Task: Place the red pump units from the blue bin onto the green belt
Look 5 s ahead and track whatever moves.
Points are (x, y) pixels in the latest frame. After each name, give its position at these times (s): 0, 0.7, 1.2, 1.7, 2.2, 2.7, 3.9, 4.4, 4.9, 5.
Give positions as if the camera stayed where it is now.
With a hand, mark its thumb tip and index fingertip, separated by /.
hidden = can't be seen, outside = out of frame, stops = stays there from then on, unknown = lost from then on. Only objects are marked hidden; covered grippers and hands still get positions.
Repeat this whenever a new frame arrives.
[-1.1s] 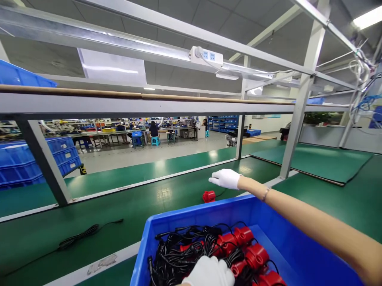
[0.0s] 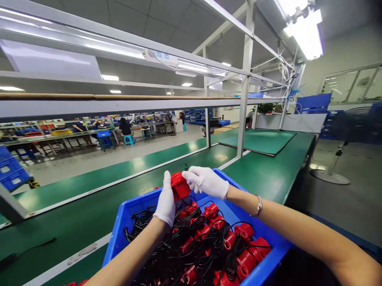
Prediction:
red pump unit with black cable: (180, 186) (157, 197) (158, 201) (149, 190) (155, 191) (165, 165) (200, 117) (176, 162) (164, 179) (164, 179)
left hand: (172, 171)/(183, 178) (169, 176)/(186, 187) (172, 179)/(184, 192) (178, 183)/(181, 181) (204, 203)/(173, 170) (188, 186)/(190, 188) (209, 259)/(207, 248) (192, 215)/(198, 217) unknown
right hand: (183, 173)/(190, 184) (184, 213)/(188, 201) (186, 219)/(189, 207) (190, 194)/(196, 201) (197, 199)/(192, 197) (214, 159)/(205, 171) (221, 114)/(217, 120) (183, 163)/(186, 162) (181, 171)/(186, 170) (189, 182)/(194, 181)

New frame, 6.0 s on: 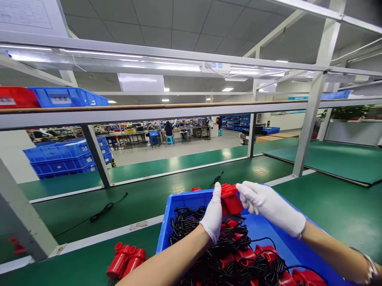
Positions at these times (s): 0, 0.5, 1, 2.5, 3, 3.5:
red pump unit with black cable: (230, 199) (228, 199) (227, 203) (252, 145) (240, 169) (231, 181)
left hand: (218, 183)/(237, 196) (213, 182)/(232, 191) (212, 179)/(239, 192) (248, 215)/(239, 201) unknown
right hand: (236, 187)/(244, 203) (225, 213)/(233, 192) (231, 219)/(236, 195) (260, 134)/(258, 146) (235, 166)/(238, 165) (225, 172)/(229, 173)

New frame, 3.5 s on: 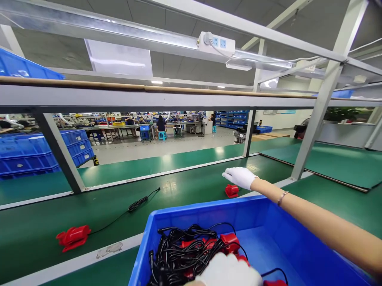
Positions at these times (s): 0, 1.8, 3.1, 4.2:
red pump unit with black cable: (230, 243) (238, 230) (233, 245) (259, 269)
right hand: (224, 179)/(229, 179) (253, 228)/(260, 260) outside outside

